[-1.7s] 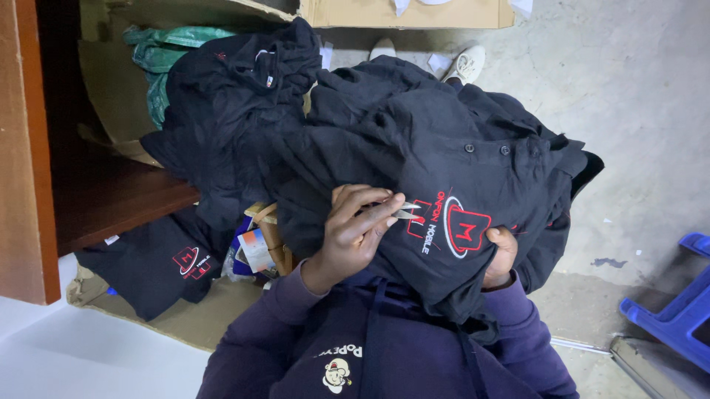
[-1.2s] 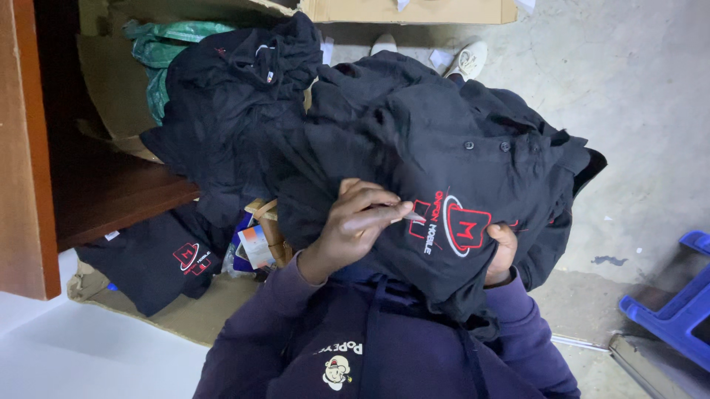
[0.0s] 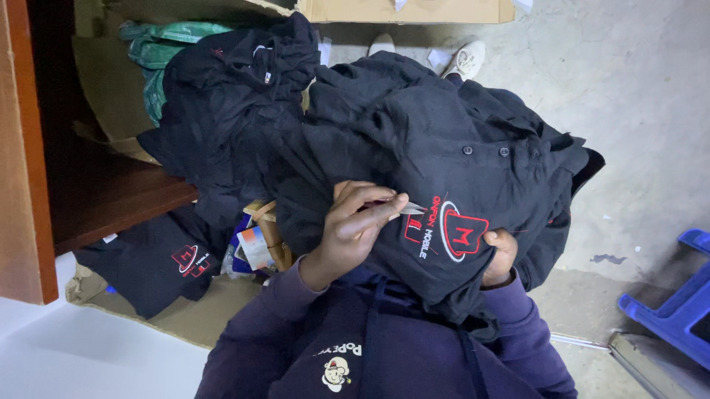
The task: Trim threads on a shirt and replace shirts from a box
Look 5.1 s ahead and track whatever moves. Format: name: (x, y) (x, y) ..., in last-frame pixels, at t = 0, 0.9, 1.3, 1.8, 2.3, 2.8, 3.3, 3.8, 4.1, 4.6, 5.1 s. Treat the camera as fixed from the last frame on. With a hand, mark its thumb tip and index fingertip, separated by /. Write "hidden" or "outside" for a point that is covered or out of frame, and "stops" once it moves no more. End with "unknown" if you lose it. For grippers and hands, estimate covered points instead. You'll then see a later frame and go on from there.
pink thread snips: (399, 207) (389, 208) (385, 209) (274, 156) (177, 110) (310, 193) (227, 127) (311, 216) (384, 292) (353, 262) (412, 220)
black polo shirt with logo: (444, 194) (435, 192) (489, 211) (426, 189) (426, 189) (426, 189) (426, 189) (426, 189) (426, 189) hidden hidden
black polo shirt with logo: (236, 102) (236, 102) (236, 102) (236, 102) (230, 101) (351, 160) (366, 182) (405, 187) (424, 193) (462, 185) (441, 181)
left hand: (396, 216)/(407, 207) (442, 332)/(455, 335) (394, 202)/(407, 167) (282, 142)/(290, 138) (207, 102)/(208, 105) (351, 219)/(359, 202) (254, 111)/(244, 101) (378, 314)/(401, 322) (385, 275)/(417, 262) (344, 252)/(380, 229) (422, 233)/(423, 187)
right hand: (492, 241)/(479, 219) (476, 225)/(480, 201) (600, 248)/(622, 256) (462, 240)/(476, 194) (426, 244)/(405, 236) (421, 181)/(426, 160) (453, 200)/(475, 177) (559, 189)/(528, 178) (449, 214)/(496, 169) (516, 221)/(524, 202) (454, 224)/(442, 210)

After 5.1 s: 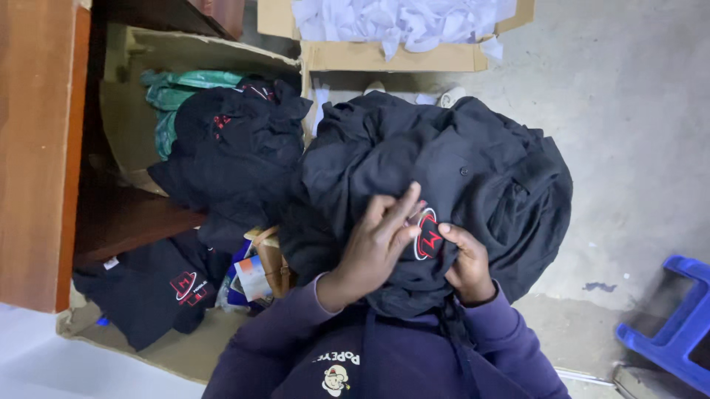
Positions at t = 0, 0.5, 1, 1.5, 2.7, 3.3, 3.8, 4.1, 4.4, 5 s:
pink thread snips: (408, 223) (411, 221) (410, 220) (407, 213) (400, 226) (391, 228) (404, 217) (399, 216) (405, 219) (396, 213)
left hand: (417, 235)/(417, 194) (417, 238)/(414, 215) (416, 231)/(418, 219) (409, 226)/(408, 211) (401, 240)/(408, 226) (392, 238)/(400, 231) (402, 231)/(410, 218) (397, 228)/(403, 215) (404, 229)/(410, 219) (397, 226)/(402, 209)
right hand: (446, 240)/(434, 228) (444, 230)/(435, 220) (448, 234)/(436, 223) (446, 243)/(431, 233) (455, 225)/(438, 218) (455, 223)/(437, 216) (452, 230)/(437, 225) (452, 226)/(434, 224) (452, 227)/(436, 223) (457, 232)/(440, 225)

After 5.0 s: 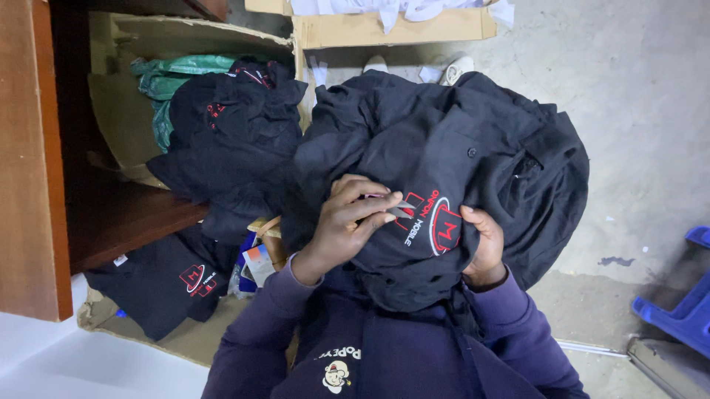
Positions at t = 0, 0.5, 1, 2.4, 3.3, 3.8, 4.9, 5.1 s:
pink thread snips: (394, 207) (393, 210) (399, 202) (416, 251) (397, 227) hidden (282, 189) (298, 180)
black polo shirt with logo: (438, 186) (438, 187) (437, 189) (442, 195) (432, 193) (455, 186) (533, 219) (533, 219)
black polo shirt with logo: (230, 133) (230, 133) (230, 133) (230, 133) (230, 133) (194, 142) (340, 176) (332, 188)
left hand: (395, 220)/(399, 203) (394, 222)/(400, 208) (400, 215)/(405, 200) (412, 259)/(417, 253) (404, 239)/(400, 214) (264, 143)/(270, 124) (312, 182)/(321, 170) (299, 115)/(296, 86)
right hand: (463, 219)/(444, 212) (466, 221)/(449, 215) (460, 228)/(442, 219) (437, 234)/(441, 213) (465, 227)/(474, 205) (571, 226)/(577, 197) (408, 244)/(417, 244) (366, 310)/(368, 311)

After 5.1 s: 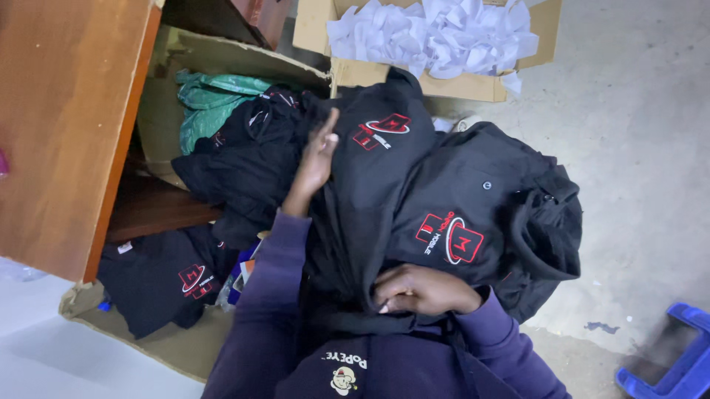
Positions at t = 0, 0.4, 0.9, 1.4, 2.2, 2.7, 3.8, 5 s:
pink thread snips: (336, 189) (373, 174) (396, 212) (420, 250) (404, 212) (395, 191) (423, 233) (423, 224)
black polo shirt with logo: (366, 199) (378, 194) (411, 216) (410, 219) (408, 198) (411, 214) (414, 202) (412, 201)
left hand: (337, 139)/(340, 115) (377, 173)/(384, 165) (415, 283)/(435, 285) (420, 251)/(425, 219) (385, 243)/(407, 219) (386, 192)/(397, 167) (423, 249)/(430, 230) (423, 236)/(428, 222)
right hand: (379, 315)/(379, 318) (494, 224)/(458, 219) (468, 253)/(476, 224) (457, 277)/(464, 218) (434, 201)/(431, 189) (448, 245)/(448, 214) (453, 223)/(457, 212) (451, 241)/(457, 213)

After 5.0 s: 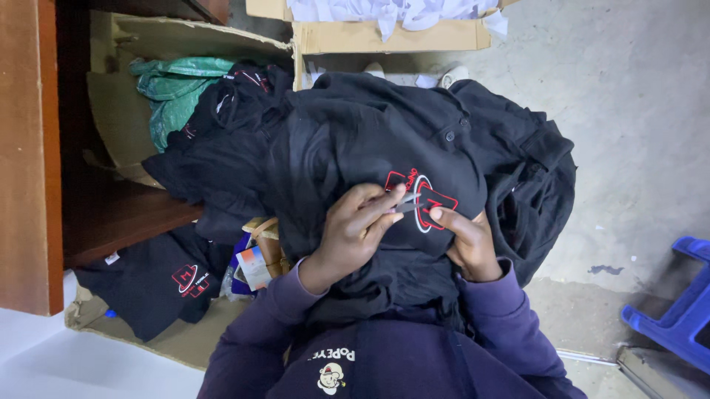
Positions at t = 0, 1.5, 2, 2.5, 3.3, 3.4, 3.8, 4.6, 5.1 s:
pink thread snips: (399, 205) (399, 193) (398, 191) (401, 187) (386, 211) (385, 210) (392, 198) (389, 195) (388, 194)
left hand: (401, 217)/(405, 203) (398, 205)/(398, 188) (397, 203)/(398, 187) (402, 199)/(403, 182) (387, 220)/(398, 209) (384, 219)/(394, 214) (392, 209)/(400, 198) (387, 205)/(396, 189) (385, 205)/(396, 192)
right hand: (435, 216)/(440, 184) (443, 232)/(431, 194) (445, 228)/(433, 192) (442, 231)/(434, 189) (462, 211)/(441, 193) (462, 213)/(442, 196) (452, 219)/(436, 191) (465, 217)/(443, 186) (466, 219)/(443, 189)

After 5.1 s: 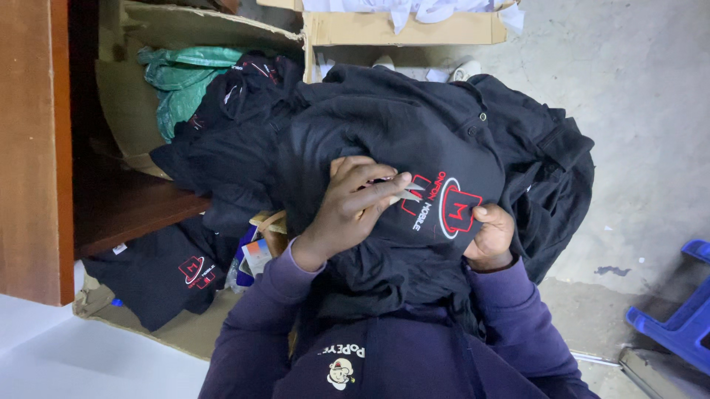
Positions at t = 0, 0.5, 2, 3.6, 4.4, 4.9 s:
pink thread snips: (401, 191) (400, 188) (373, 181) (242, 146) (288, 128) hidden
black polo shirt with logo: (399, 180) (396, 179) (435, 193) (521, 205) stops
black polo shirt with logo: (224, 137) (224, 137) (224, 137) (206, 128) (374, 184) (407, 158)
left hand: (397, 202)/(409, 189) (398, 198)/(406, 187) (378, 184)/(388, 156) (276, 186)/(283, 174) (343, 149)/(338, 135) (431, 351)/(431, 336)
right hand: (477, 218)/(455, 187) (468, 221)/(449, 187) (588, 219)/(629, 187) (462, 172)/(440, 165) (403, 227)/(416, 231) (467, 160)/(474, 147)

